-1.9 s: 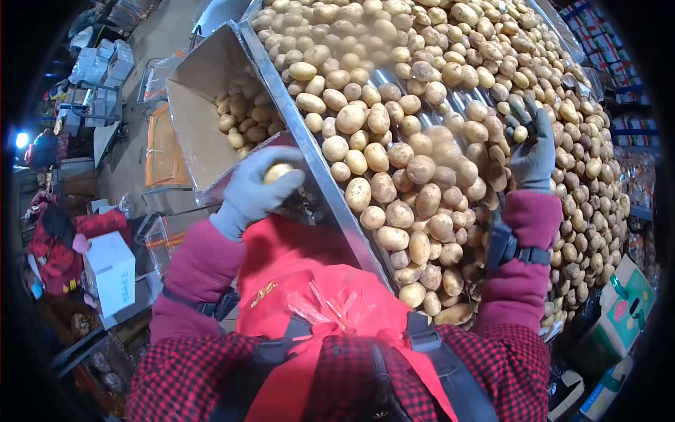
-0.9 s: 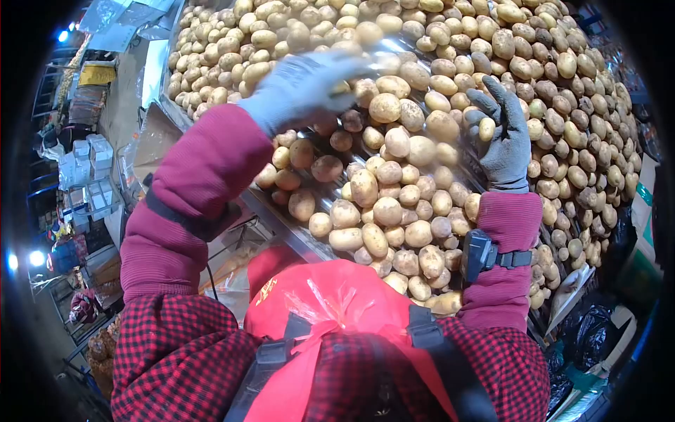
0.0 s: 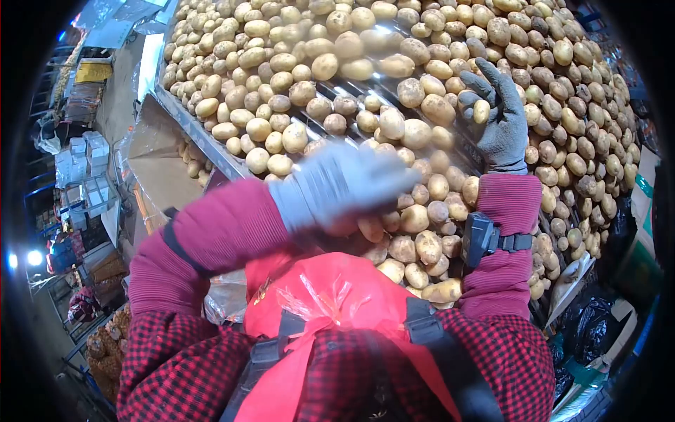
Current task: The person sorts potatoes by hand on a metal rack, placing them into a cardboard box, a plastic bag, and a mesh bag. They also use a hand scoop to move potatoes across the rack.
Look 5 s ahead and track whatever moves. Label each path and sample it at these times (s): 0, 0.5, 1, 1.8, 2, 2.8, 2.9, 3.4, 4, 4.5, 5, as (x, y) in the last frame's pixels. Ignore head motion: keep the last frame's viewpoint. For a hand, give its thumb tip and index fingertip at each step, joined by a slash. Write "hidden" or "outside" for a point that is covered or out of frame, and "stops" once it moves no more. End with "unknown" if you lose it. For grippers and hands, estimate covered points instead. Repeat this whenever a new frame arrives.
small yellow potato: (481, 111) (480, 111) (481, 111) (480, 111) (480, 110) (480, 110) (479, 110) (433, 192) (394, 195) (402, 176) (415, 168)
small brown potato: hidden hidden hidden hidden hidden hidden hidden hidden (395, 165) (406, 147) (419, 142)
pale oval potato: hidden hidden hidden hidden hidden hidden hidden hidden hidden (221, 176) (199, 238)
left hand: (373, 215)/(411, 177) (365, 169)/(405, 150) (327, 58)/(332, 33) (353, 103)/(375, 75) (385, 113)/(393, 81) (391, 142)/(401, 113) (393, 141)/(392, 121) (369, 168)/(371, 137) (294, 130)/(285, 99) (208, 141)/(223, 120) (182, 214)/(196, 197)
right hand: (480, 103)/(479, 65) (485, 90)/(475, 67) (501, 83)/(481, 60) (486, 90)/(477, 61) (478, 96)/(476, 63) (490, 86)/(481, 60) (478, 92)/(477, 64) (444, 145)/(418, 131) (411, 149)/(375, 148) (427, 131)/(392, 125) (408, 162)/(417, 118)

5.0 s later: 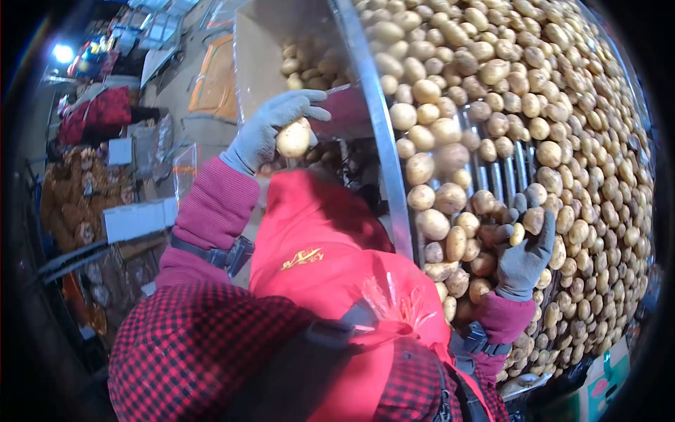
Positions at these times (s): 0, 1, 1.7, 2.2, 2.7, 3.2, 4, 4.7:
small yellow potato: (517, 234) (518, 232) (521, 240) (531, 274) (530, 268) (529, 267) (536, 269) (535, 270)
small brown potato: (534, 220) (533, 217) (539, 230) (550, 270) (547, 262) (547, 261) (551, 264) (552, 266)
pale oval potato: (293, 138) (257, 224) hidden hidden hidden hidden hidden hidden
left hand: (302, 101)/(321, 97) (252, 207)/(254, 208) (294, 142)/(290, 121) (460, 222)/(486, 205) (512, 91)/(513, 53) (490, 233)/(513, 212) (576, 247)/(593, 231) (530, 192)/(543, 180)
right hand: (518, 227)/(543, 204) (546, 220)/(535, 192) (519, 235)/(554, 211) (566, 282)/(562, 246) (564, 270)/(556, 237) (564, 269)/(555, 236) (568, 269)/(559, 237) (565, 272)/(560, 241)

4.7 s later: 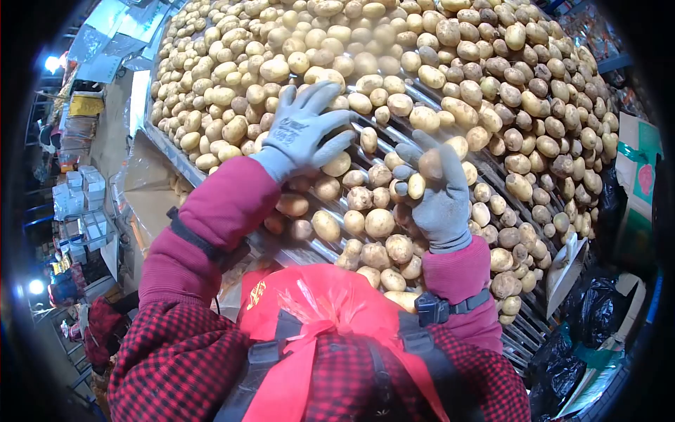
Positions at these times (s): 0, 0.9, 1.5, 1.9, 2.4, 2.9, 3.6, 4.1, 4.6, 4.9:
round speckled potato: hidden (353, 141) (305, 130) (272, 123) (323, 136) (338, 153) (338, 170) (264, 206) (194, 273) (202, 291)
round pale yellow potato: hidden hidden hidden (332, 164) (332, 164) (332, 164) (359, 130) (259, 162) (182, 250) (190, 275)
left hand: (345, 138)/(349, 116) (326, 191)/(345, 166) (353, 149)/(367, 120) (291, 126)/(290, 99) (316, 143)/(312, 124) (324, 163)/(335, 140) (360, 141)/(372, 123) (264, 173)/(282, 136) (170, 252)/(180, 231) (179, 277)/(188, 265)
right hand: (450, 154)/(418, 136) (451, 150)/(416, 135) (451, 150)/(416, 135) (445, 151)/(415, 136) (436, 159)/(422, 135) (431, 100)/(435, 100) (428, 105)/(428, 124) (425, 92)/(415, 96) (431, 88)/(416, 93) (431, 86)/(416, 91)

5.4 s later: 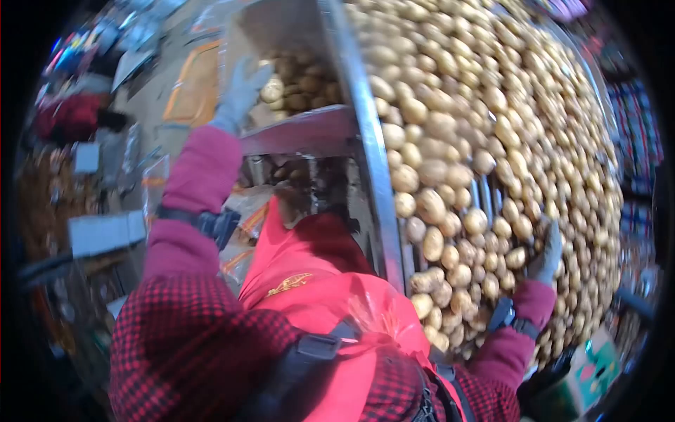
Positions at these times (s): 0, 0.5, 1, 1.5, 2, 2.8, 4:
small yellow potato: hidden (511, 326) (496, 358) (498, 359) (493, 362) (482, 349) (483, 330)
small brown potato: hidden (522, 315) (508, 352) (510, 355) (505, 355) (492, 338) (493, 315)
large long blemished potato: hidden (491, 325) (491, 325) (491, 325) (491, 325) (491, 325) (487, 300)
smooth oval potato: hidden hidden hidden hidden hidden (484, 285) (463, 294)
left hand: (268, 64)/(258, 63) (442, 153)/(459, 122) (464, 308)/(483, 308) (481, 271)/(496, 274) (520, 275)/(529, 273) (494, 298)/(500, 290) (479, 308)/(503, 280)
right hand: (556, 224)/(542, 212) (534, 314)/(527, 300) (515, 354)/(515, 339) (520, 360)/(518, 341) (516, 357)/(511, 343) (505, 336)/(496, 327) (503, 311)/(494, 301)

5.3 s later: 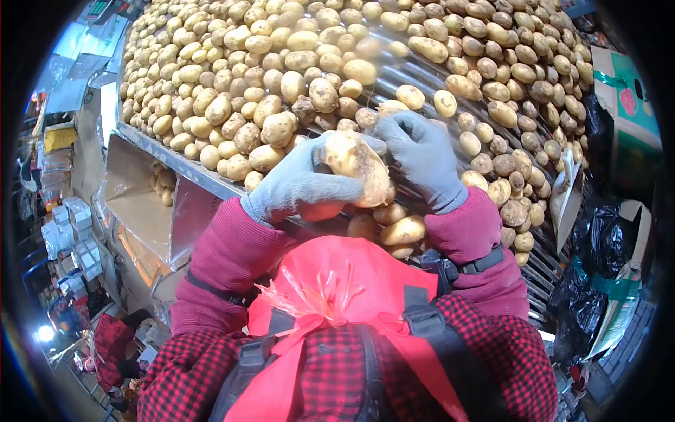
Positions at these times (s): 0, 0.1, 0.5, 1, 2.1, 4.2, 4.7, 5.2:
large long blemished potato: (356, 167) (345, 162) (301, 140) (229, 139) (248, 97) hidden hidden hidden
smooth oval potato: (320, 208) (312, 204) (281, 189) (236, 185) (281, 130) hidden hidden hidden
left hand: (361, 191)/(376, 154) (346, 188)/(368, 139) (281, 145)/(310, 119) (199, 152)/(228, 133) (209, 104)/(250, 77) (223, 314)/(213, 308) (177, 242)/(171, 225) (364, 160)/(381, 120)
right hand: (378, 123)/(375, 134) (387, 124)/(380, 136) (385, 118)/(377, 128) (383, 116)/(377, 123) (401, 108)/(386, 121) (391, 132)/(383, 118) (437, 154)/(430, 154) (400, 191)/(410, 176)

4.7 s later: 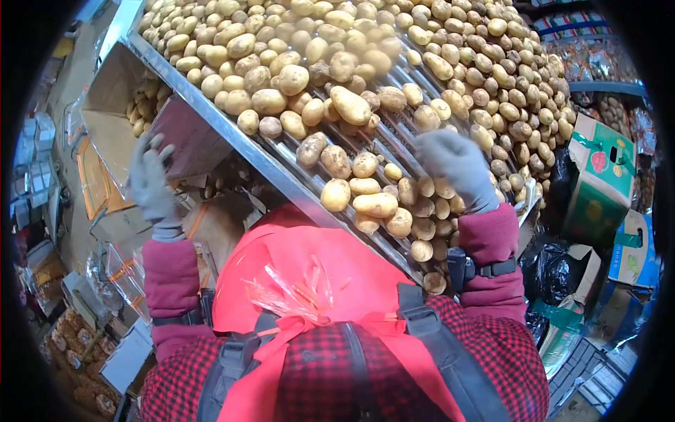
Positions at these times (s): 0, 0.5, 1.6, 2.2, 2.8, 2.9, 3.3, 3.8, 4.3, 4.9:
elongated yellow potato: (350, 104) hidden (198, 123) (141, 259) (149, 243) (147, 235) (145, 202) (134, 198) (267, 48) outside
left hand: (150, 154)/(148, 137) (361, 130)/(388, 100) (179, 113)/(203, 97) (138, 252)/(137, 239) (138, 242)/(142, 228) (135, 234)/(141, 217) (141, 202)/(137, 188) (144, 200)/(121, 182) (251, 74)/(236, 36) (272, 76)/(270, 49)
right hand: (428, 141)/(420, 141) (381, 169)/(393, 159) (411, 126)/(393, 113) (415, 117)/(392, 110) (413, 116)/(391, 109) (412, 116)/(391, 109) (413, 116)/(390, 108) (411, 115)/(390, 108) (411, 116)/(390, 111) (419, 125)/(407, 112)

